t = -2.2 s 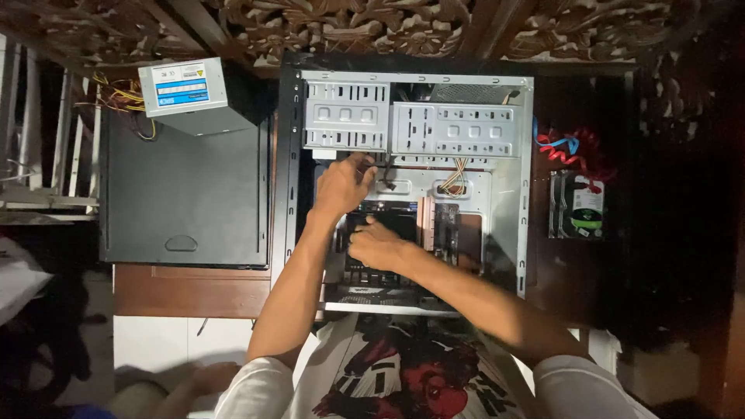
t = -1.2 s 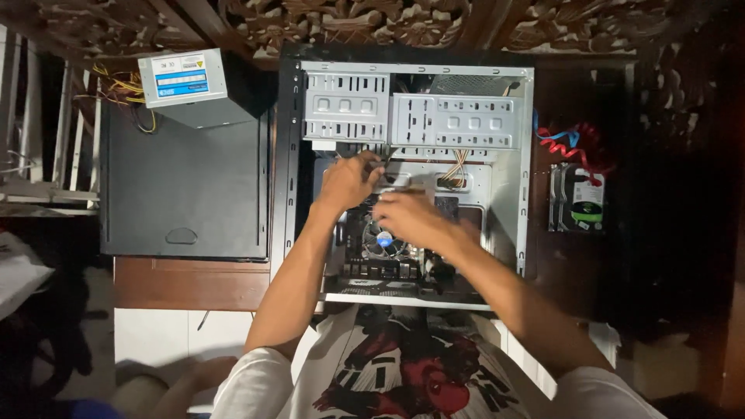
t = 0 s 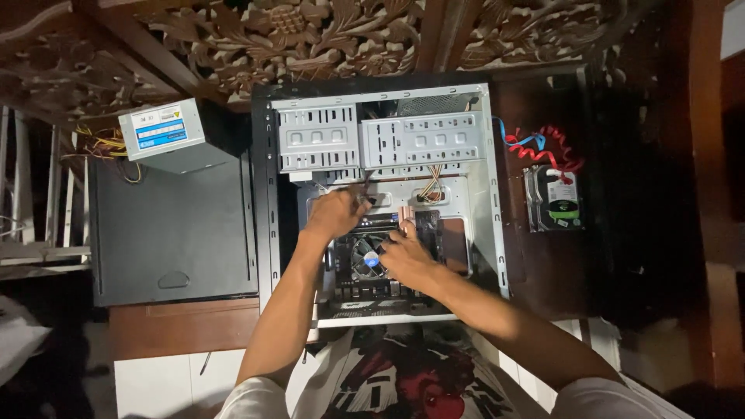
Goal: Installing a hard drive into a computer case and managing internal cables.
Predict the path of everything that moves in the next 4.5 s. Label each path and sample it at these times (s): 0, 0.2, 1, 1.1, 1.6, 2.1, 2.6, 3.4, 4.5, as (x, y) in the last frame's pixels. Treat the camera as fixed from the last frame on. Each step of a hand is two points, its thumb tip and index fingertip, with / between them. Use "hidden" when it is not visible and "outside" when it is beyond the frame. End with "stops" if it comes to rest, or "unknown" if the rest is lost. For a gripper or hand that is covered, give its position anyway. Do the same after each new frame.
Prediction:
left hand: (366, 211)/(354, 212) (370, 220)/(361, 211) (360, 212)/(354, 204) (360, 210)/(353, 203) (372, 219)/(366, 212) (385, 229)/(366, 220) (386, 223)/(361, 224) (378, 230)/(364, 233) (375, 240)/(374, 220)
right hand: (381, 277)/(392, 270) (381, 275)/(388, 265) (376, 279)/(380, 266) (376, 275)/(380, 262) (392, 222)/(400, 232) (409, 210)/(417, 225) (395, 211)/(407, 231) (397, 214)/(416, 236) (527, 223)/(532, 221)

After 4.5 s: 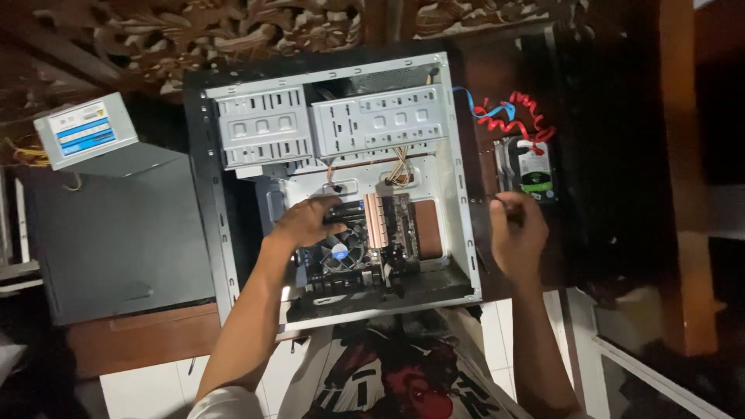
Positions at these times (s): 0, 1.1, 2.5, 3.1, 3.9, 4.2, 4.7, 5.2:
hard drive with green and white label: (533, 169) (533, 169) (533, 163) (530, 164) (530, 184) (520, 174) (334, 139) (345, 160)
left hand: (341, 232)/(339, 210) (342, 221)/(339, 208) (346, 215)/(343, 208) (345, 213)/(345, 207) (346, 215)/(345, 206) (369, 209)/(369, 192) (312, 145)/(321, 128) (341, 171)/(334, 175)
right hand: (495, 202)/(500, 199) (475, 228)/(479, 229) (506, 184)/(536, 165) (497, 181)/(534, 168) (513, 209)/(546, 202) (517, 196)/(530, 161) (370, 117)/(335, 128) (362, 138)/(379, 120)

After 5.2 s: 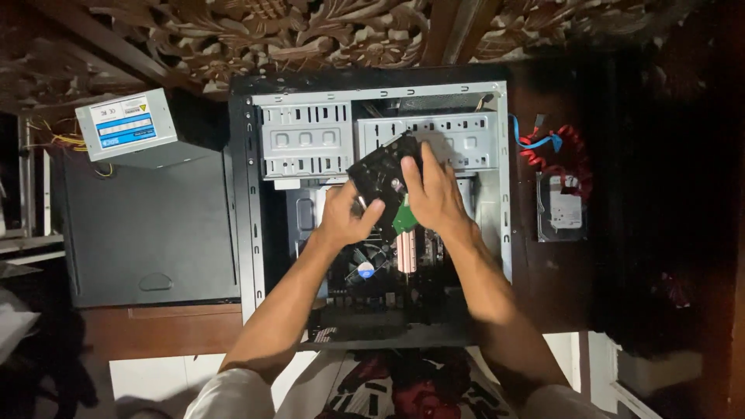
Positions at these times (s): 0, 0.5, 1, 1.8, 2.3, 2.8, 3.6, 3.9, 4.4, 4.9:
hard drive with green and white label: (388, 186) (380, 192) (376, 194) (374, 193) (367, 200) (376, 195) (387, 216) stops
left hand: (383, 198)/(374, 199) (348, 212)/(360, 214) (339, 210)/(350, 206) (340, 207)/(346, 206) (346, 193)/(343, 208) (381, 199)/(357, 200) (404, 220)/(382, 198) (396, 205)/(382, 192) (395, 207)/(372, 199) (395, 193)/(371, 182)
right hand: (407, 164)/(424, 144) (399, 173)/(405, 152) (391, 174)/(398, 160) (388, 174)/(398, 160) (378, 176)/(386, 168) (387, 175)/(375, 150) (396, 154)/(392, 158) (404, 145)/(403, 157) (405, 146)/(405, 164) (402, 143)/(405, 164)

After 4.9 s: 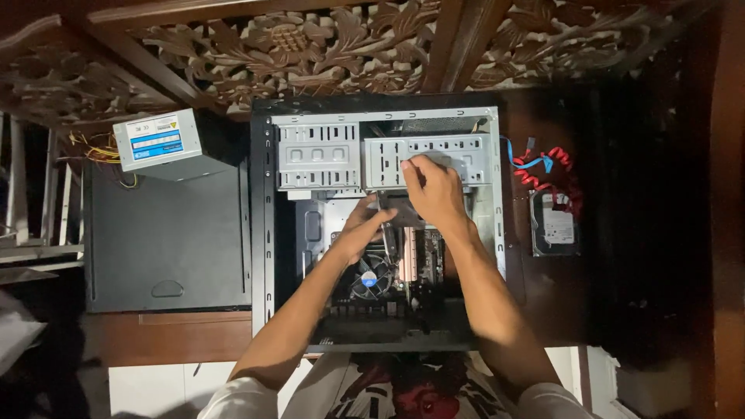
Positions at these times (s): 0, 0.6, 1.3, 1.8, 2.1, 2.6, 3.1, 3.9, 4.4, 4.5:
hard drive with green and white label: (388, 223) (388, 219) (389, 211) (387, 209) (386, 208) (387, 207) (384, 205) stops

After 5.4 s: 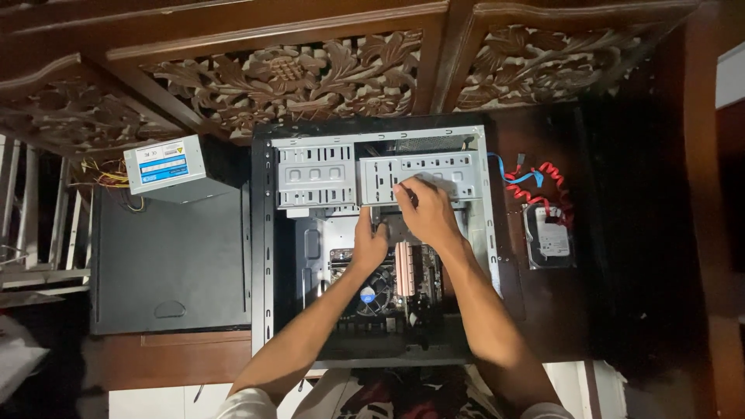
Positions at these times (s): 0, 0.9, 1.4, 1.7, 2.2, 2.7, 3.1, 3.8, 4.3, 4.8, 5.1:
right hand: (398, 182)/(399, 195) (399, 184)/(399, 194) (398, 183)/(399, 194) (400, 185)/(399, 195) (398, 185)/(399, 197) (399, 187)/(399, 197) (461, 167)/(457, 162) (519, 243)/(522, 240) (512, 250)/(513, 246) (512, 259)/(513, 252) (514, 262)/(506, 259)

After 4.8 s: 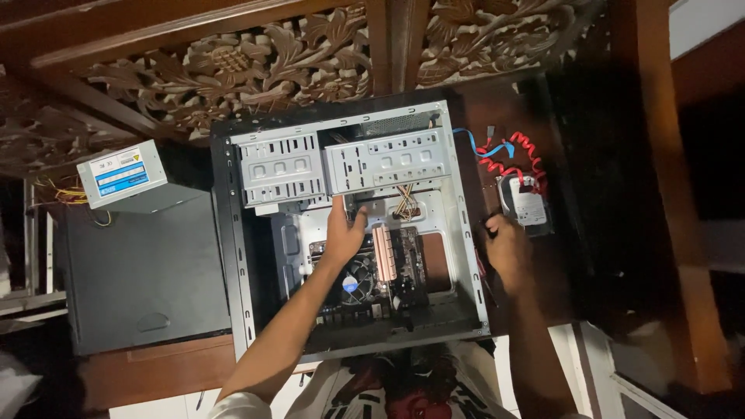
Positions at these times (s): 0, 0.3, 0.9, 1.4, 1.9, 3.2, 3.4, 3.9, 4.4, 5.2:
right hand: (488, 234)/(489, 227) (491, 237)/(483, 234) (499, 190)/(505, 179) (377, 161)/(372, 155) (356, 169)/(347, 167) (487, 210)/(487, 205) (484, 223)/(483, 219) (494, 214)/(495, 209) (485, 216)/(485, 209) (368, 168)/(361, 159)

